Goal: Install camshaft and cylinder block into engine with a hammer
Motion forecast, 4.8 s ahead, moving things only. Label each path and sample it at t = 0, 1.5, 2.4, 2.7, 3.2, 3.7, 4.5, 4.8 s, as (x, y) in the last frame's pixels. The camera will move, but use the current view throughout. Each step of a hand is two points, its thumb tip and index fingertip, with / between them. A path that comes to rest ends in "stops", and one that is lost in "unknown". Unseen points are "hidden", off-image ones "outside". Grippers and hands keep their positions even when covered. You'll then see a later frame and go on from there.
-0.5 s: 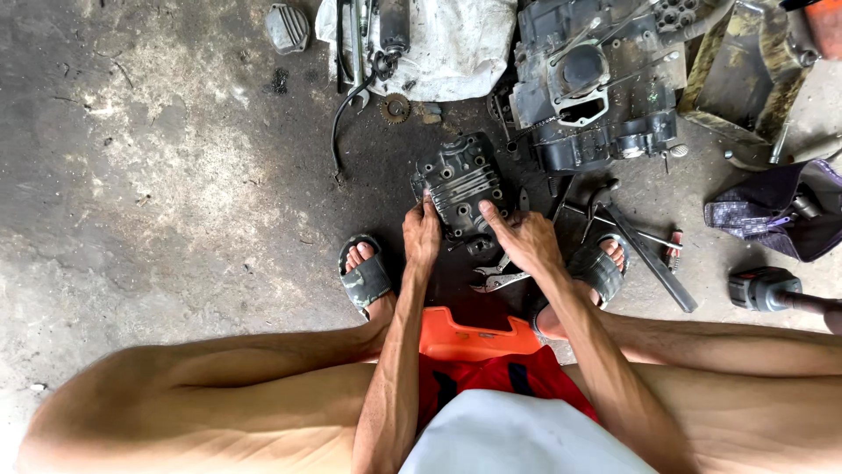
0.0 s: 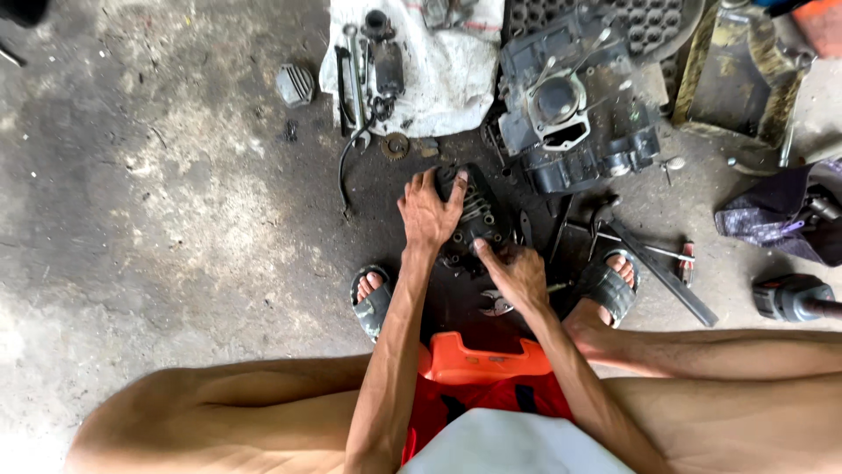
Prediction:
left hand: (461, 178)/(437, 173) (447, 166)/(437, 170) (450, 165)/(439, 169) (448, 165)/(437, 168) (462, 199)/(412, 196) (443, 214)/(410, 214) (440, 218)/(432, 226) (425, 206)/(414, 217)
right hand: (474, 241)/(491, 265) (474, 250)/(491, 266) (476, 244)/(489, 265) (474, 245)/(487, 269) (472, 246)/(481, 272) (468, 241)/(478, 267) (463, 261)/(482, 272) (465, 263)/(482, 271)

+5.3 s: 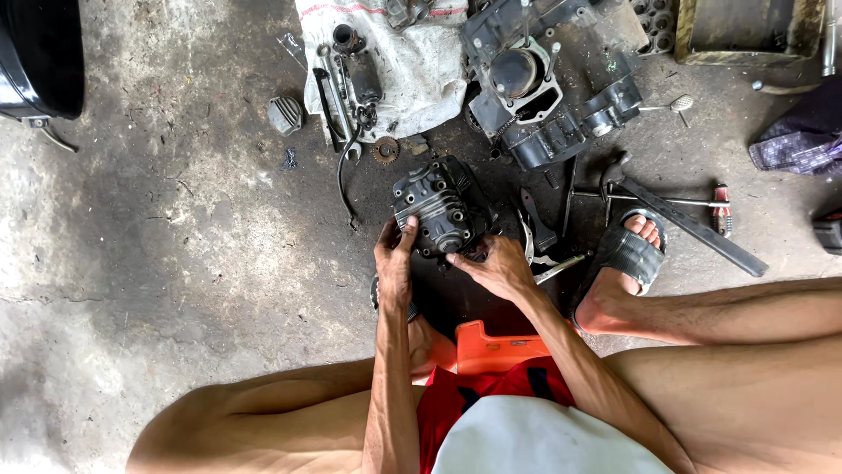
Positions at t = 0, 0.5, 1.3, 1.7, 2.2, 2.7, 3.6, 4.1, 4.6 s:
dark finned cylinder head: (438, 211) (438, 207) (440, 203) (440, 204) (441, 208) (425, 209) (422, 213) (413, 215) (427, 213)
bunch of small dark bolts: hidden hidden hidden hidden (530, 224) (436, 140) (394, 140) (370, 141) (370, 141)
left hand: (423, 212)/(413, 206) (421, 207)/(396, 200) (424, 212)/(402, 211) (423, 209)/(404, 213) (419, 208)/(404, 213) (395, 221)/(408, 229) (386, 227)/(402, 233) (386, 224)/(409, 231) (402, 217)/(407, 223)
right hand: (448, 254)/(469, 258) (449, 252)/(470, 256) (458, 246)/(480, 244) (463, 244)/(483, 241) (531, 197)/(512, 216) (407, 119)/(413, 136) (371, 137)/(388, 121) (378, 246)/(406, 170) (406, 211)/(450, 175)

